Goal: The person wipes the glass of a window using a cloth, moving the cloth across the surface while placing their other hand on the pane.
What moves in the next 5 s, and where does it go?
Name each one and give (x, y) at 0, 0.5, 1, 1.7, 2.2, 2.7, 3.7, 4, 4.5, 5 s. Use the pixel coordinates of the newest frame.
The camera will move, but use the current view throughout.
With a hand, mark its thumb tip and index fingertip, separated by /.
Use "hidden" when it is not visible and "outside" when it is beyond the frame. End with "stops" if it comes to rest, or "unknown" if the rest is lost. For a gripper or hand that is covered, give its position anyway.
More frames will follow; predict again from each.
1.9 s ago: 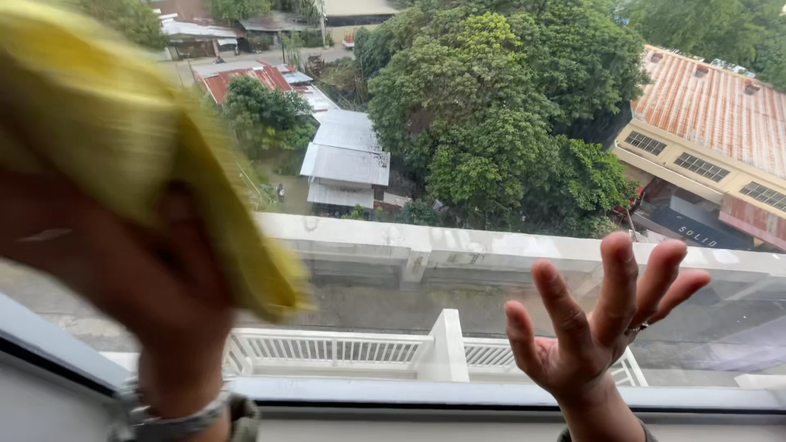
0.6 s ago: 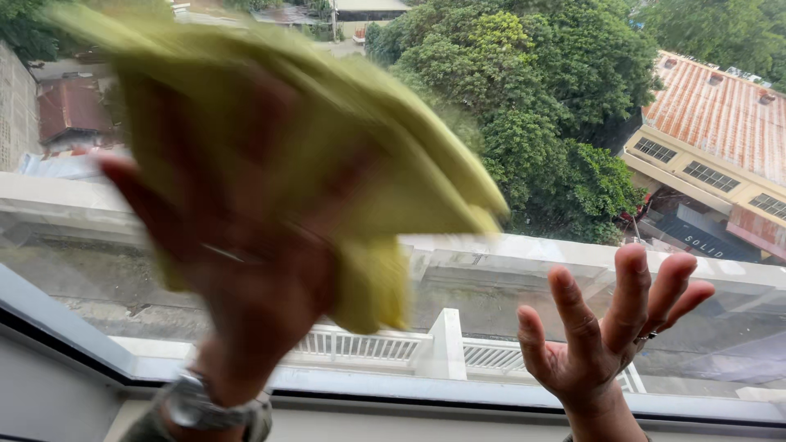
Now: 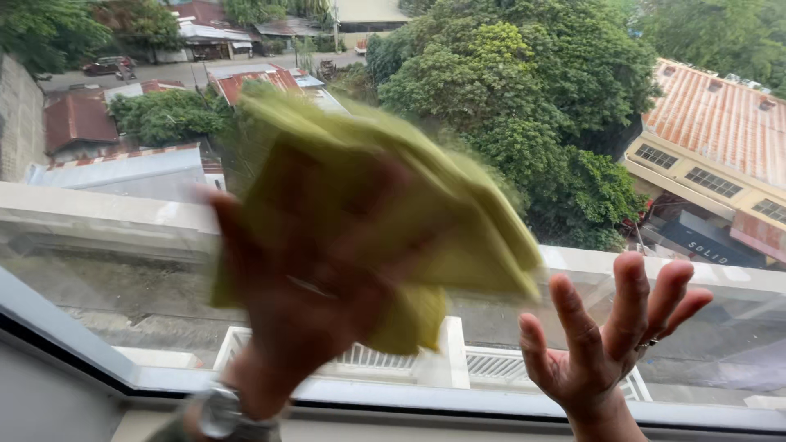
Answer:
yellow cleaning cloth: (375, 215) (384, 232) (225, 172) (393, 316) (327, 305) (280, 268) (352, 257) (298, 289) (276, 301) (221, 263)
left hand: (281, 215)/(315, 199) (404, 307)/(408, 234) (308, 262)/(244, 158) (413, 348)/(420, 306) (366, 343)/(346, 295) (330, 318)/(269, 245) (394, 323)/(393, 256) (347, 343)/(341, 287) (337, 349)/(304, 292) (288, 319)/(244, 254)
right hand: (531, 333)/(561, 284) (532, 340)/(570, 307) (534, 331)/(560, 290) (539, 339)/(567, 296) (537, 333)/(563, 294) (534, 336)/(562, 296) (536, 342)/(567, 298) (537, 340)/(564, 302) (537, 338)/(566, 297) (543, 338)/(575, 298)

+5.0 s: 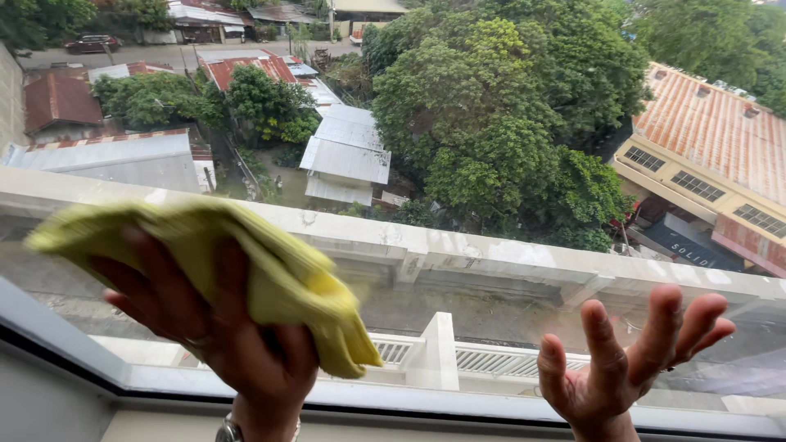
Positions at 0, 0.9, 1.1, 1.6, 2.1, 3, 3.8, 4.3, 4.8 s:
yellow cleaning cloth: (221, 268) (169, 264) (332, 302) (237, 274) (394, 326) (374, 344) (394, 250) (416, 241) (462, 267)
left hand: (292, 329)/(247, 258) (235, 324)/(176, 263) (360, 344)/(341, 288) (288, 337)/(251, 264) (408, 359)/(422, 318) (390, 375)/(401, 338) (412, 311)/(407, 242) (433, 318)/(430, 229) (465, 312)/(498, 263)
right hand: (554, 351)/(590, 311) (550, 351)/(588, 311) (555, 349)/(592, 310) (550, 355)/(587, 317) (551, 354)/(586, 315) (547, 349)/(580, 312) (545, 354)/(595, 316) (543, 355)/(580, 317) (540, 352)/(575, 318)

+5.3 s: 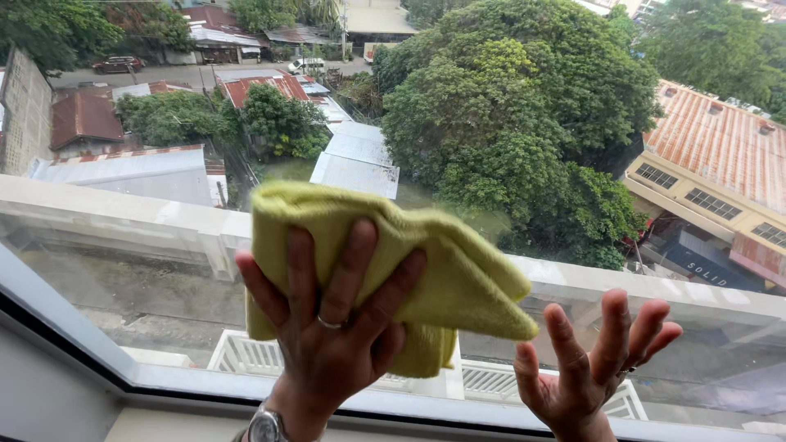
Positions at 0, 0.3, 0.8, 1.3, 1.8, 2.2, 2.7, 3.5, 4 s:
yellow cleaning cloth: (381, 270) (158, 160) (360, 248) (318, 224) (428, 269) (388, 205) (343, 137) (390, 224) (265, 202)
left hand: (397, 315)/(394, 254) (207, 224)/(90, 151) (381, 304)/(371, 236) (352, 285)/(327, 203) (440, 310)/(447, 249) (423, 282)/(405, 196) (411, 243)/(372, 132) (439, 305)/(427, 220) (304, 268)/(242, 175)
right hand: (527, 347)/(552, 316) (525, 350)/(548, 318) (528, 351)/(550, 319) (524, 353)/(546, 320) (522, 360)/(545, 333) (518, 363)/(537, 333) (518, 359)/(535, 329) (519, 367)/(535, 338) (514, 368)/(525, 341)

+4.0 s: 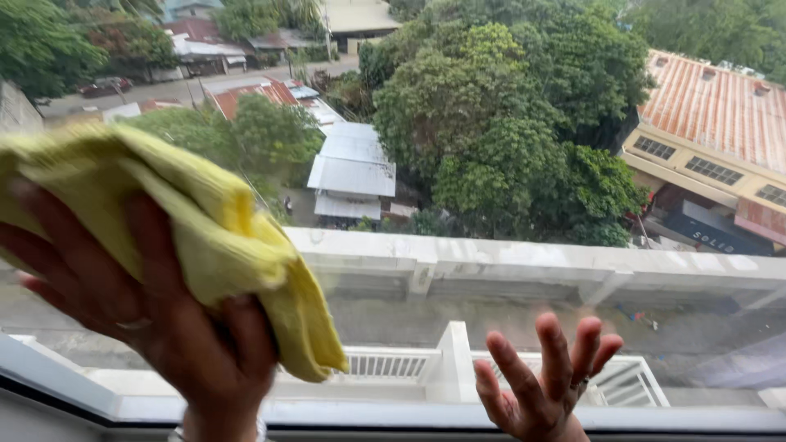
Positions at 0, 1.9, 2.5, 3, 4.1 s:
yellow cleaning cloth: (178, 233) (407, 77) (571, 238) (628, 217) (547, 188)
left hand: (228, 296)/(151, 207) (442, 161)/(371, 25) (599, 310)/(577, 198) (665, 288)/(695, 206) (581, 206)/(636, 143)
right hand: (485, 371)/(492, 342) (708, 371)/(663, 360) outside (698, 369)/outside (710, 293)/(708, 243)

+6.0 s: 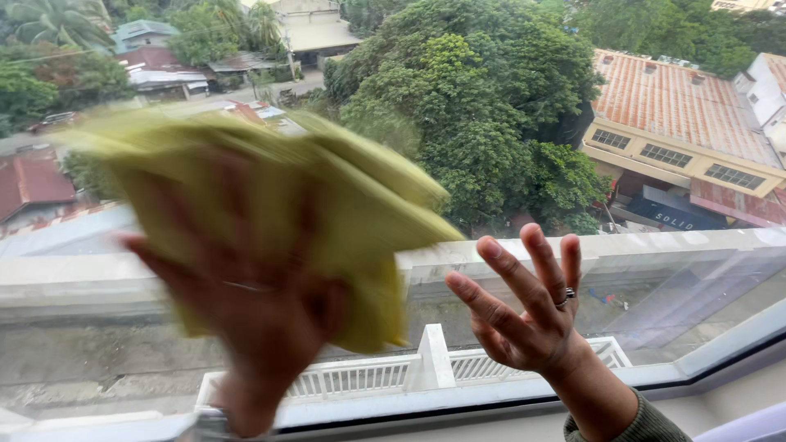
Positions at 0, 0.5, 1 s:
yellow cleaning cloth: (282, 215) (406, 219) (482, 238)
left hand: (333, 264)/(247, 183) (429, 287)/(415, 234) (261, 212)/(233, 148)
right hand: (488, 311)/(463, 289) (401, 368)/(435, 267) (415, 293)/(430, 239)

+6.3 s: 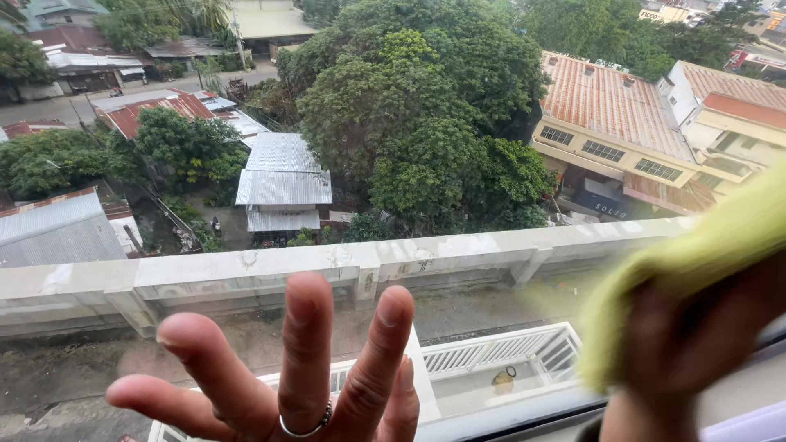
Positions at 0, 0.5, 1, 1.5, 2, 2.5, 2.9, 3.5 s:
yellow cleaning cloth: (688, 270) (682, 260) (759, 219) (713, 267) (665, 319) (701, 302) (615, 342) (706, 323)
left hand: outside/(281, 387) outside/(320, 384) (436, 297)/(478, 253) (458, 319)/(493, 284) (284, 410)/(358, 346) (436, 374)/(468, 330) (451, 366)/(482, 341) (447, 375)/(483, 353)
right hand: (667, 296)/(769, 256) (675, 290)/(746, 248) (727, 264)/outside (631, 320)/(709, 293) (601, 362)/(662, 342) (646, 345)/(716, 333) (553, 396)/(628, 352) (665, 354)/(735, 354)

